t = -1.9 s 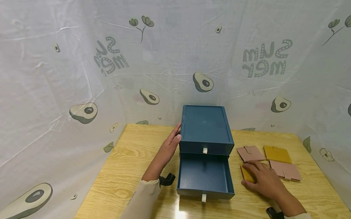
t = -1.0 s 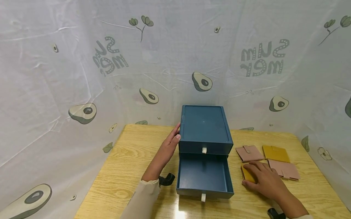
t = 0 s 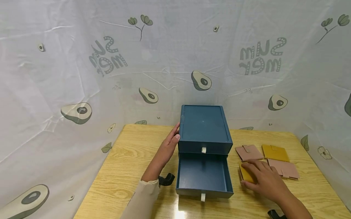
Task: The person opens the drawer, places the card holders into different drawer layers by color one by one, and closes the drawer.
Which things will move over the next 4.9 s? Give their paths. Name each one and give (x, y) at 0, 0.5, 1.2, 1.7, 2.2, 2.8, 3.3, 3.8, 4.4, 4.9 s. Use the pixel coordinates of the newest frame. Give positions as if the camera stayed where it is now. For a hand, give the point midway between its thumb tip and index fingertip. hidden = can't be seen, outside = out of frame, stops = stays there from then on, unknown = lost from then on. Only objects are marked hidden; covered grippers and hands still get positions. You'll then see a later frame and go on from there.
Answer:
yellow card holder: (251, 172) (251, 171) (247, 169) (246, 168) (243, 170) (236, 171) (228, 171) (221, 171) (213, 171) (208, 171)
right hand: (236, 173) (237, 172) (233, 170) (232, 170) (229, 172) (222, 174) (214, 173) (206, 174) (198, 174) (194, 175)

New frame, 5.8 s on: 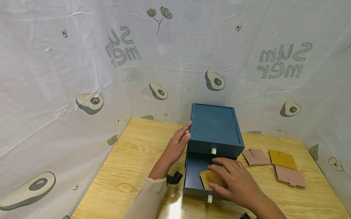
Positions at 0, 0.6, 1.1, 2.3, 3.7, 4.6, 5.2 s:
right hand: (204, 175) (228, 171) (259, 156) (272, 155) (269, 155) stops

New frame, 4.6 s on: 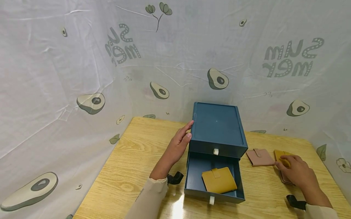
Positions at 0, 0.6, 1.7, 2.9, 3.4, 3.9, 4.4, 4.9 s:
yellow card holder: (286, 159) (286, 158) (285, 158) (283, 159) (283, 158) (281, 161) (276, 162) (274, 164)

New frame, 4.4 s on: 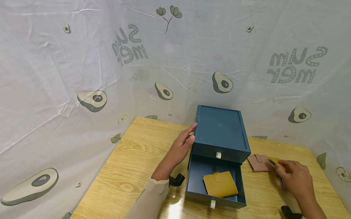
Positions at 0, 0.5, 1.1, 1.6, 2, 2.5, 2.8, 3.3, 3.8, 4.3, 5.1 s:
yellow card holder: (280, 165) (279, 166) (273, 172) (254, 179) (240, 180) (230, 176) (227, 175) (225, 176) (223, 178) (222, 184) (223, 184)
right hand: (273, 162) (272, 167) (266, 175) (249, 187) (235, 189) (224, 185) (221, 184) (219, 184) (217, 185) (219, 183) (224, 184)

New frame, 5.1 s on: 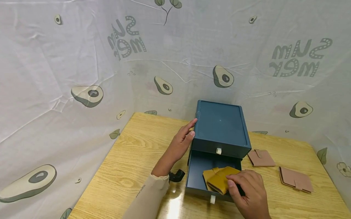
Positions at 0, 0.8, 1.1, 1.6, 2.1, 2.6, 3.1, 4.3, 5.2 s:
yellow card holder: (224, 179) (223, 177) (222, 176) (213, 169) (213, 169) (213, 169) (213, 169) (213, 169) hidden
blue drawer with white pull tab: (215, 179) (215, 179) (215, 179) (215, 179) (215, 179) (215, 179) (213, 180) (214, 165) (215, 158)
right hand: (225, 179) (225, 180) (230, 181) (230, 192) unknown

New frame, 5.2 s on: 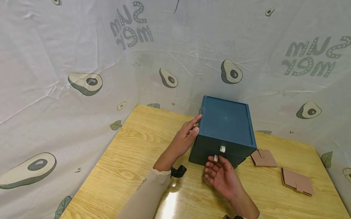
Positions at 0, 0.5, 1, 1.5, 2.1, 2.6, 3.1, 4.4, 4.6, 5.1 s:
blue drawer with white pull tab: (213, 162) (213, 162) (213, 163) (213, 164) (212, 169) (211, 177) (210, 184) stops
right hand: (211, 157) (212, 166) (204, 168) (204, 168) (203, 177) (201, 195) (198, 209) (234, 211) (245, 200) (270, 179)

